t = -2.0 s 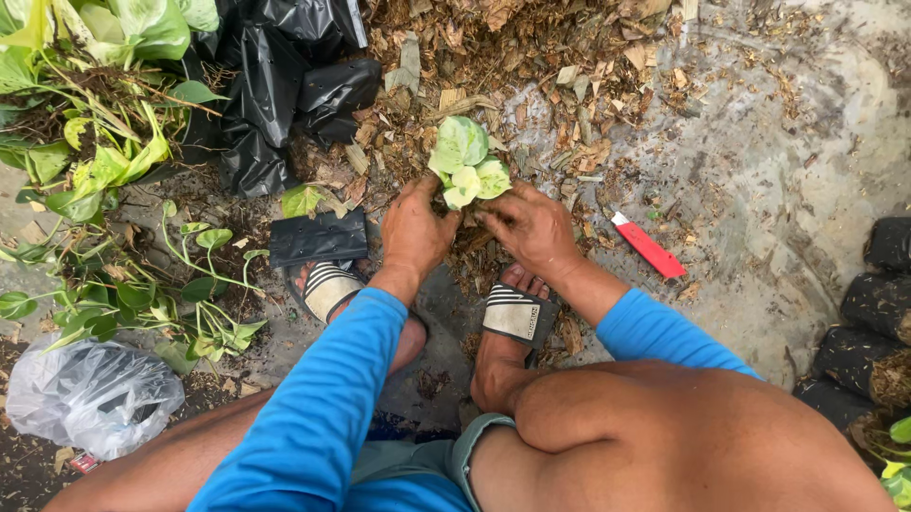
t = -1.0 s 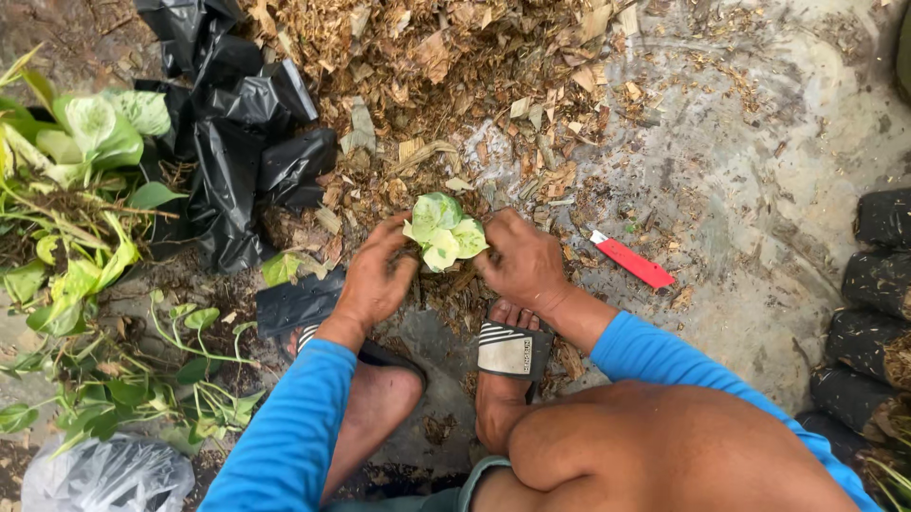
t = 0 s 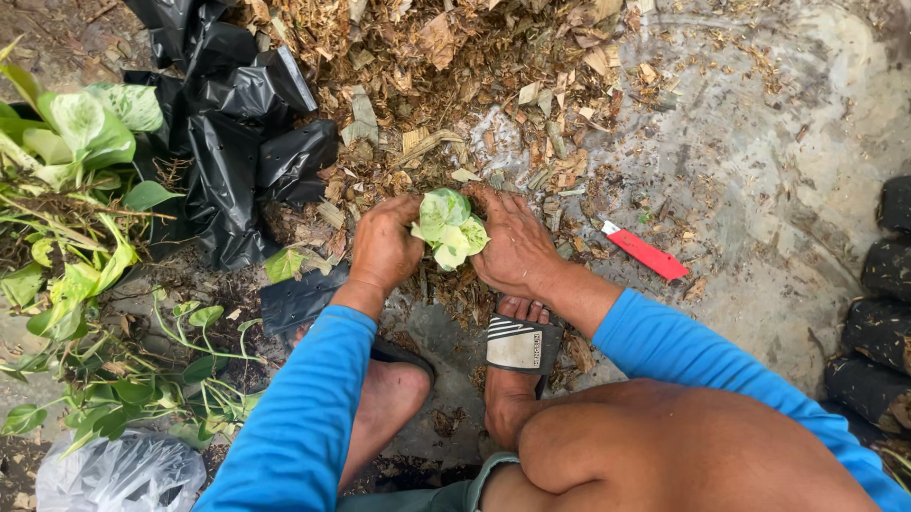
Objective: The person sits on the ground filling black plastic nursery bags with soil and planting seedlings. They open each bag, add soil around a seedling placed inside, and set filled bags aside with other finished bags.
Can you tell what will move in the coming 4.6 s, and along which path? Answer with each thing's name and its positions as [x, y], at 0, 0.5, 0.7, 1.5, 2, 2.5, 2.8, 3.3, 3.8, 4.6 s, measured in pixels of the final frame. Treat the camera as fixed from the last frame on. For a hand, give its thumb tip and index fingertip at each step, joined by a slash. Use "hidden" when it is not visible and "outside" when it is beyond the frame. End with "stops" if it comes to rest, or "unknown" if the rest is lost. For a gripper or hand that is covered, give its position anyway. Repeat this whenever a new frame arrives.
variegated seedling in black nursery bag: [448, 230] [452, 236] [446, 234] [402, 231] [424, 216] [419, 210] stops
left hand: [414, 230]/[422, 203] [419, 231]/[433, 205] [416, 240]/[422, 224] [410, 258]/[402, 244] [441, 247]/[411, 223] [432, 249]/[398, 221] [437, 253]/[397, 221] [439, 246]/[415, 221] [438, 275]/[426, 250] [435, 259]/[420, 242]
right hand: [473, 250]/[471, 211] [481, 252]/[480, 210] [479, 236]/[459, 207] [474, 213]/[449, 193] [516, 238]/[496, 209] [523, 213]/[512, 197] [508, 238]/[491, 208] [486, 262]/[475, 237] [486, 276]/[465, 243] [471, 237]/[469, 214]

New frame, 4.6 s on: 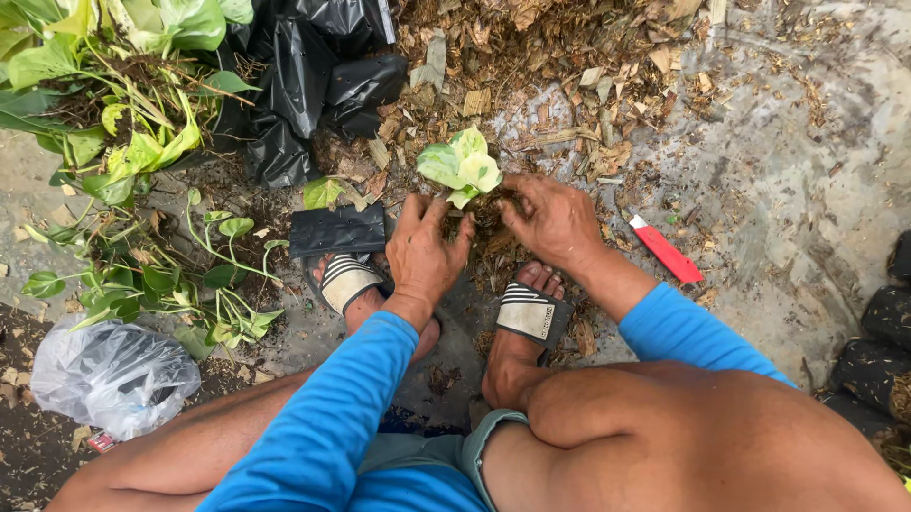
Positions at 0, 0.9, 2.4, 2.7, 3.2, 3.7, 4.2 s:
variegated seedling in black nursery bag: [460, 174] [454, 187] [463, 190] [448, 212] [456, 216] [461, 212] [467, 200]
left hand: [463, 225]/[452, 207] [450, 242]/[458, 228] [451, 122]/[479, 154] [444, 166]/[456, 194] [461, 180]/[463, 203] [467, 179]/[462, 200] [464, 163]/[457, 176]
right hand: [504, 210]/[504, 188] [492, 252]/[482, 229] [538, 229]/[538, 205] [530, 203]/[516, 161] [501, 227]/[503, 218] [507, 215]/[495, 188] [509, 227]/[504, 193]

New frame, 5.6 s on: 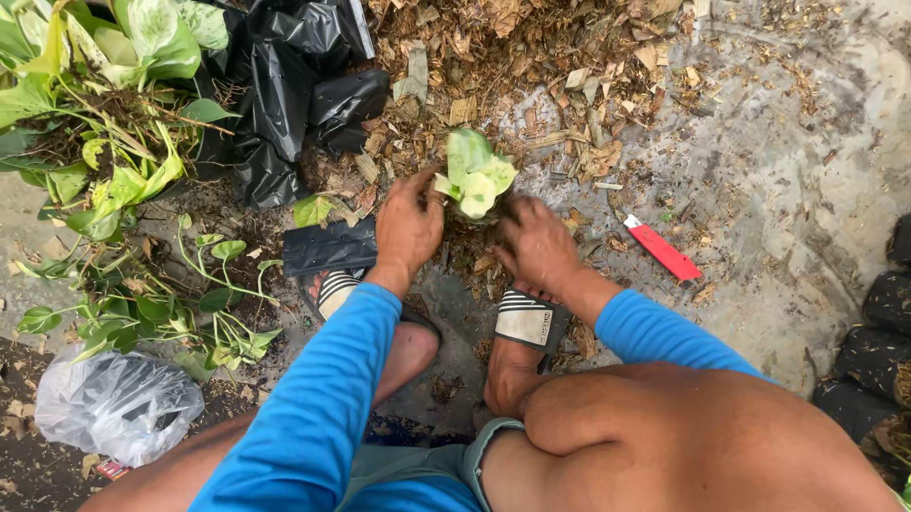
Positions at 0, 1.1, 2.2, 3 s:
variegated seedling in black nursery bag: [474, 179] [466, 221] [469, 218] [477, 192]
left hand: [434, 196]/[431, 175] [476, 228]/[481, 208] [474, 222]/[476, 200] [430, 211]/[441, 184]
right hand: [498, 251]/[506, 216] [553, 169]/[534, 156] [504, 206]/[488, 177] [499, 194]/[477, 160]

